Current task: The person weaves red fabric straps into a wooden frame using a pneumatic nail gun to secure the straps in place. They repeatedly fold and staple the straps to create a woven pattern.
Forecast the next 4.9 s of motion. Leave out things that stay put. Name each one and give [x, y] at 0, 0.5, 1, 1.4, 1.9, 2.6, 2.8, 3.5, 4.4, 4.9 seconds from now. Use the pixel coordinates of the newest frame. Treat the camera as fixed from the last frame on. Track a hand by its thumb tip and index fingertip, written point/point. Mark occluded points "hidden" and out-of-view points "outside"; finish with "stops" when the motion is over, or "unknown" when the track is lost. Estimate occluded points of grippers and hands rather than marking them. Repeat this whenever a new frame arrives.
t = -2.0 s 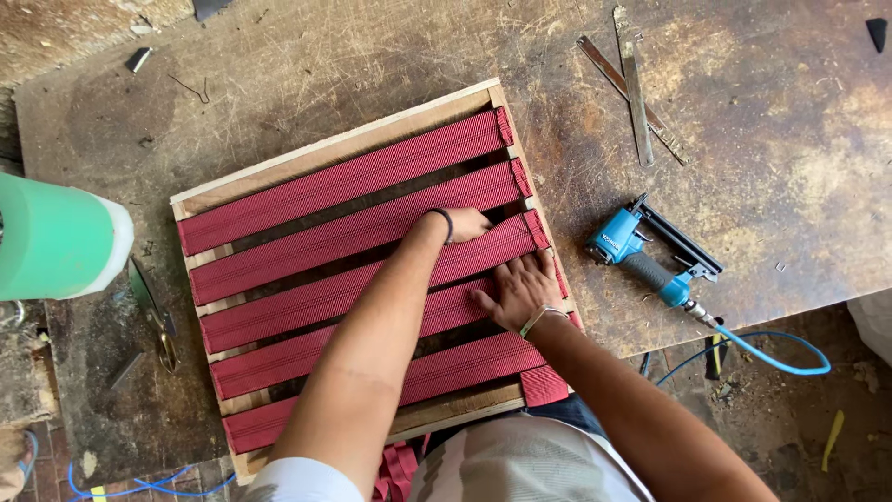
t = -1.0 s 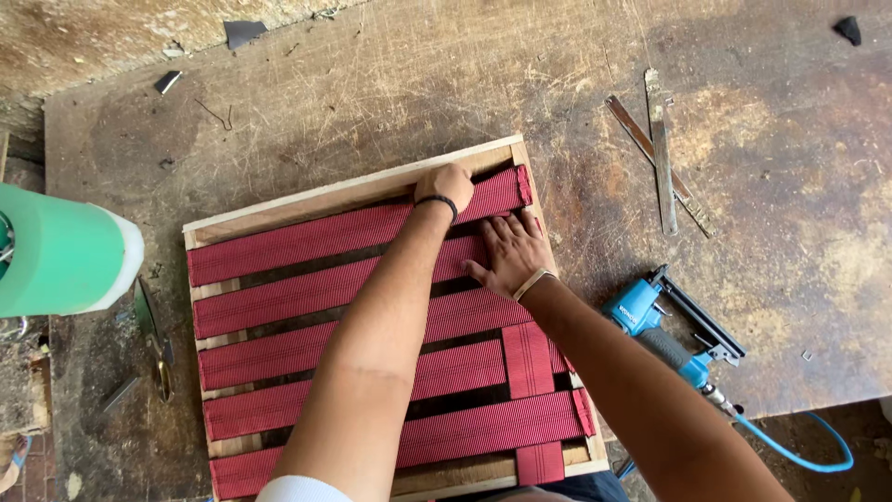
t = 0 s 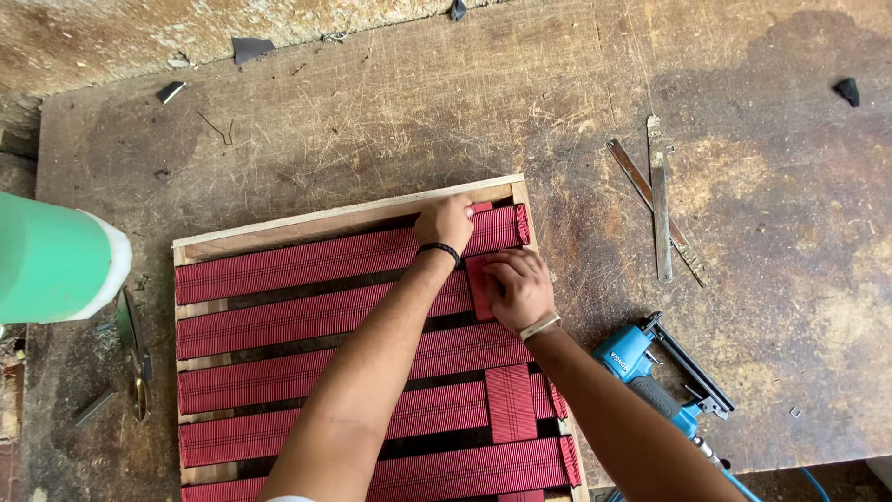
blue pneumatic nail gun: [661, 379] [661, 379] [661, 379] [661, 379] [661, 379] [568, 214] [548, 204] [536, 206] [536, 214] [512, 233]
red fabric strap: [505, 365] [508, 342] [512, 338] [511, 342] [520, 351] stops
left hand: [466, 209]/[466, 210] [479, 185]/[477, 179] [493, 188]/[488, 171] [488, 196]/[488, 193] [492, 188]/[496, 189] [497, 191]/[498, 180] [498, 191]/[498, 181] [500, 199]/[466, 158] [488, 210]/[463, 172] [475, 256]/[447, 217]
right hand: [487, 275]/[485, 265] [508, 195]/[505, 188] [510, 192]/[507, 170] [507, 194]/[506, 186] [663, 402]/[675, 382] [545, 229]/[555, 228] [525, 216]/[534, 219] [520, 217]/[528, 222] [529, 223]/[535, 226] [508, 239]/[517, 241]

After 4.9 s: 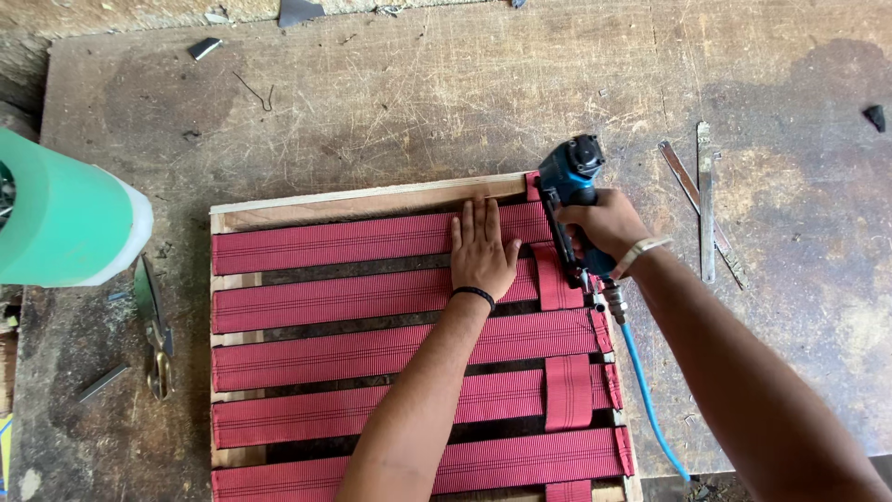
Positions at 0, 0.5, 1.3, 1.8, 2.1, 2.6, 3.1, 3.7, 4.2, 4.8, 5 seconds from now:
blue pneumatic nail gun: [577, 209] [671, 309] [647, 341] [647, 341] [647, 341] [647, 341] [647, 341] [647, 341] [647, 341] [674, 422] outside
red fabric strap: [563, 335] [563, 335] [552, 384] [558, 402] [544, 377] [550, 387] [553, 402] [530, 333] [526, 316] [539, 323] [540, 315]
wooden frame with red webbing: [413, 346] [413, 346] [413, 346] [413, 346] [413, 346] [413, 346] [401, 361] [415, 385] [428, 414] stops
left hand: [517, 237]/[489, 198] [524, 303]/[500, 255] [512, 467]/[540, 480] [549, 473]/[583, 466] [556, 453]/[568, 467] [562, 452]/[564, 468] outside [529, 471]/[536, 481] [533, 428]/[533, 433] [546, 435]/[544, 440] [548, 430]/[543, 444]
right hand: [561, 219]/[567, 222] [646, 315]/[662, 280] [562, 499]/[552, 485] outside outside outside/[559, 430] [579, 499]/[549, 416] [586, 496]/[555, 411] [591, 400]/[594, 343] [676, 443]/[689, 395] outside

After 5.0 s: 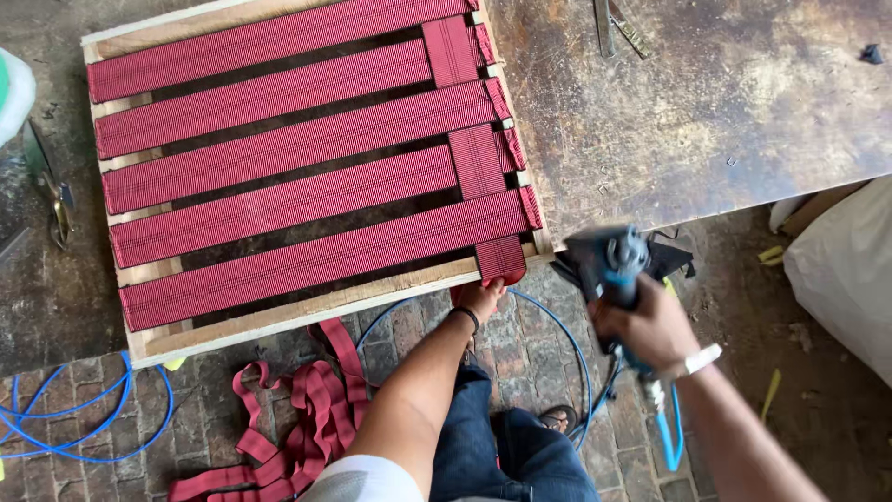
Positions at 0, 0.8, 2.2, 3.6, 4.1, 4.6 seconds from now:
blue pneumatic nail gun: [613, 286] [548, 319] [588, 281] [486, 96] stops
large metal scissors: [52, 188] [52, 188] [52, 188] [52, 188] [54, 210] [263, 222]
red fabric strap: [472, 146] [485, 155] [475, 150] [523, 178] stops
left hand: [505, 277]/[502, 293] [513, 279]/[512, 293] [505, 323]/[495, 327] [168, 226]/[157, 221] [141, 224]/[147, 234] [372, 235]/[372, 256]
right hand: [600, 314]/[604, 296] [535, 341]/[548, 344] [577, 296]/[584, 264] [446, 218]/[446, 174] [449, 225]/[449, 180] [393, 305]/[380, 286]

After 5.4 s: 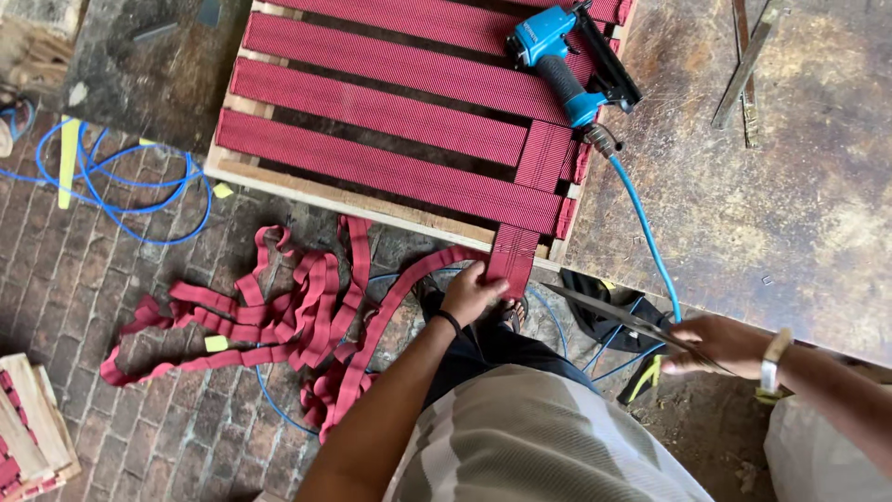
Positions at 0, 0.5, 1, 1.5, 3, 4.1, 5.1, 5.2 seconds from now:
large metal scissors: [634, 323] [567, 276] [554, 277] [718, 162] [759, 148] stops
red fabric strap: [544, 153] [551, 147] [548, 156] [574, 145] stops
red fabric strap: hidden hidden hidden [471, 258] [497, 241] [493, 133] [504, 152] [503, 144]
left hand: [507, 284]/[498, 277] [506, 280]/[502, 280] [503, 283]/[500, 284] [467, 245]/[468, 244] [524, 164]/[518, 168] [512, 51]/[505, 50] [520, 40]/[514, 49] [527, 21]/[520, 30]
right hand: [662, 363]/[664, 351] [595, 311]/[609, 308] [583, 315]/[611, 307] [686, 210]/[695, 223] [509, 208]/[519, 195] [456, 130]/[485, 79] [493, 75]/[503, 54] [498, 80]/[500, 72]

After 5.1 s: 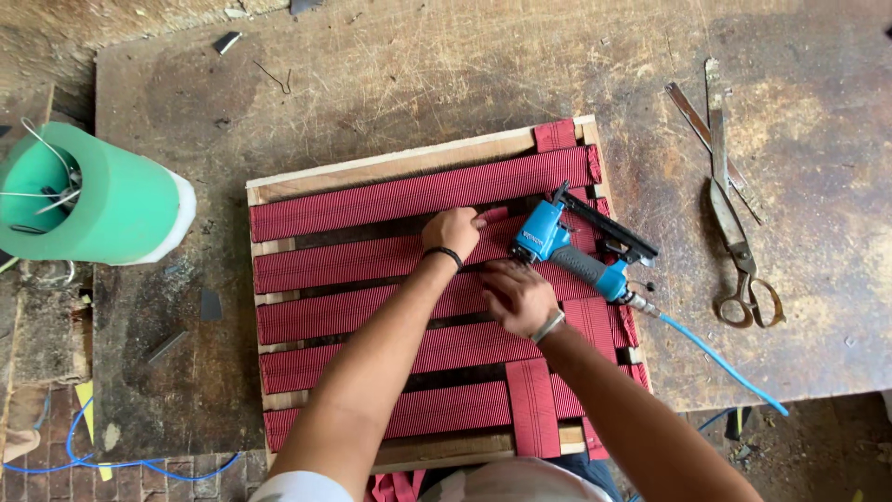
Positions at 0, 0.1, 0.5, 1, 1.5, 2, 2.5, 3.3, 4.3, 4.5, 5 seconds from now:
blue pneumatic nail gun: [580, 245] [580, 245] [580, 245] [580, 245] [580, 245] [570, 217] [541, 147] [523, 153] [576, 168] [563, 168] [572, 216]
red fabric strap: [521, 349] [519, 347] [518, 286] [519, 279] [523, 289] stops
left hand: [479, 218]/[475, 224] [481, 208]/[476, 213] [490, 131]/[477, 143] [503, 140]/[498, 128] [497, 141]/[496, 143] [498, 140]/[500, 139] [495, 144]/[502, 137] [476, 158]/[463, 118] [450, 153]/[445, 128] [460, 173]/[456, 142] [498, 350]/[481, 318]
right hand: [484, 294]/[484, 271] [490, 296]/[488, 288] [537, 186]/[536, 174] [517, 142]/[514, 122] [550, 208]/[561, 214] [571, 254]/[590, 212] [530, 164]/[536, 166] [512, 169]/[520, 175] [557, 174]/[566, 174] [556, 201]/[577, 154] [561, 339]/[569, 338]

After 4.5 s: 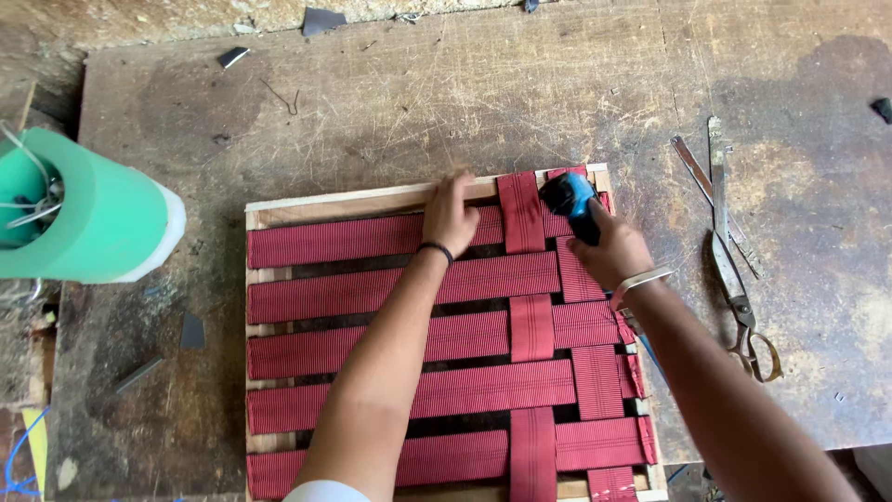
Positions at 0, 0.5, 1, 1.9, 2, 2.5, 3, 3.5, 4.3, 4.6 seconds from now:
blue pneumatic nail gun: [580, 212] [586, 262] [586, 262] [586, 262] [586, 262] [586, 262] [586, 262] [586, 262] [586, 262] [573, 247]
red fabric strap: [531, 328] [531, 328] [530, 357] [529, 357] [531, 352] [525, 323] [518, 334] [514, 343] [526, 315] [525, 297]
wooden frame with red webbing: [443, 340] [443, 340] [443, 340] [443, 340] [443, 340] [443, 340] [431, 340] [436, 383] [441, 414] [441, 414]
left hand: [471, 202]/[470, 171] [497, 389]/[483, 354] [514, 416]/[494, 393] [539, 371]/[553, 383] [540, 369]/[550, 376] [535, 358]/[539, 367] [534, 430]/[545, 449] [531, 473]/[542, 489] [546, 479]/[546, 487] [547, 467]/[548, 470]
right hand: [570, 243]/[594, 200] [562, 384]/[569, 382] [529, 463]/[535, 457] [539, 485]/[530, 493] outside/[539, 501] [575, 497]/[567, 422] [549, 475]/[562, 407] [559, 494]/[559, 415] [565, 326]/[594, 271] [559, 279]/[599, 226]

